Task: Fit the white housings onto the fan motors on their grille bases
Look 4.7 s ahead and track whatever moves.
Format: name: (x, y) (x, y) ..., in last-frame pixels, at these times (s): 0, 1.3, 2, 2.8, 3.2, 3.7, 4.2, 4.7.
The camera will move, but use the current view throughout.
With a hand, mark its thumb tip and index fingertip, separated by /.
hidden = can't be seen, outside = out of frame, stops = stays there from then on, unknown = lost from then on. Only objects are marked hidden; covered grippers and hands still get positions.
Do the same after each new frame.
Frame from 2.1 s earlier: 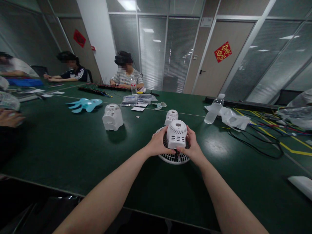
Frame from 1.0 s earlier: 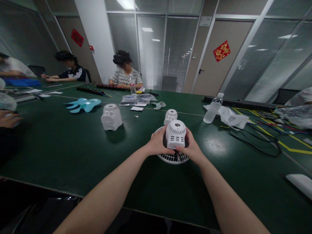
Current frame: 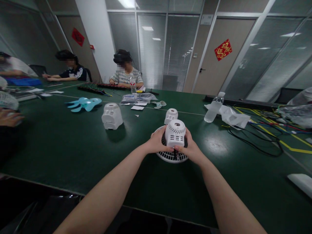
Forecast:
right hand: (174, 146)/(183, 125) (178, 147)/(182, 126) (178, 152)/(183, 127) (178, 145)/(184, 125) stops

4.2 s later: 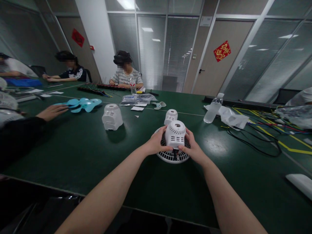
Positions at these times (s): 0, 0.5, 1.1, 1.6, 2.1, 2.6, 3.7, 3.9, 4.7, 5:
left hand: (172, 149)/(169, 125) (172, 149)/(169, 125) (171, 149)/(168, 125) (172, 149)/(168, 126) (173, 149)/(169, 126) (172, 150)/(168, 126) (174, 143)/(170, 123) (174, 143)/(170, 123) (167, 137)/(164, 124) (156, 128)/(156, 123)
right hand: (178, 146)/(184, 127) (178, 146)/(184, 127) (180, 145)/(185, 126) (179, 145)/(184, 127) (178, 147)/(184, 127) (180, 147)/(184, 126) (182, 140)/(184, 126) (182, 140)/(184, 126) (187, 137)/(187, 127) (200, 134)/(197, 134)

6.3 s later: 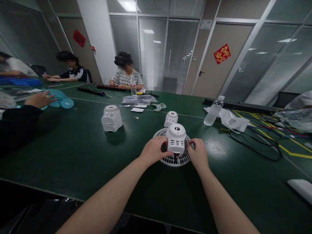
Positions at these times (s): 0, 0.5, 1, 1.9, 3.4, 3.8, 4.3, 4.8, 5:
white vented motor housing: (176, 138) (176, 138) (175, 136) (175, 137) (169, 134) (165, 133) (117, 133) (65, 142) (76, 141)
fan motor on round white grille: (174, 150) (174, 150) (173, 148) (173, 148) (174, 149) (172, 150) (126, 154) (78, 156) (86, 153)
left hand: (172, 153)/(167, 146) (173, 153)/(167, 146) (171, 150)/(166, 145) (172, 150)/(166, 143) (171, 146)/(160, 132) (166, 144)/(156, 132) (120, 145)/(105, 138) (74, 151)/(48, 153) (85, 149)/(60, 151)
right hand: (189, 144)/(188, 144) (188, 144)/(187, 139) (187, 144)/(185, 138) (186, 144)/(185, 138) (191, 145)/(190, 145) stops

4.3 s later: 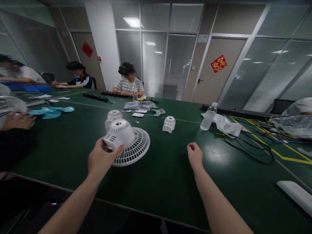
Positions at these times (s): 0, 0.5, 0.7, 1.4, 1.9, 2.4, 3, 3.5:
white vented motor housing: (119, 135) (73, 142) (82, 141) (82, 139) (83, 138) (77, 134) (107, 104) (114, 112)
fan motor on round white grille: (128, 146) (90, 149) (95, 148) (96, 144) stops
left hand: (121, 145)/(108, 139) (80, 151)/(57, 152) (90, 149)/(68, 150) (91, 148)/(64, 144) (93, 146)/(68, 140) (87, 141)/(61, 133) (116, 112)/(96, 102) (122, 115)/(107, 111)

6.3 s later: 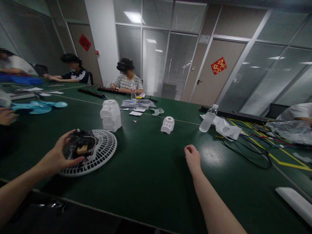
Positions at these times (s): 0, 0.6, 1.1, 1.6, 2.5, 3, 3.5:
fan motor on round white grille: (87, 150) (154, 153) (165, 154) (165, 154) (166, 154) (165, 154) (165, 149)
white vented motor housing: (168, 125) (168, 125) (168, 125) (168, 125) (161, 118) (149, 125) (154, 124)
left hand: (85, 152)/(74, 131) (151, 161)/(150, 132) (163, 166)/(163, 134) (163, 135)/(160, 125) (161, 125)/(153, 120) (150, 131)/(145, 129) (155, 134)/(146, 124)
right hand: (185, 148)/(184, 150) (185, 147)/(185, 149) (181, 147)/(180, 143) (177, 149)/(176, 141) (179, 147)/(176, 144) (176, 160)/(172, 143) (168, 162)/(173, 140)

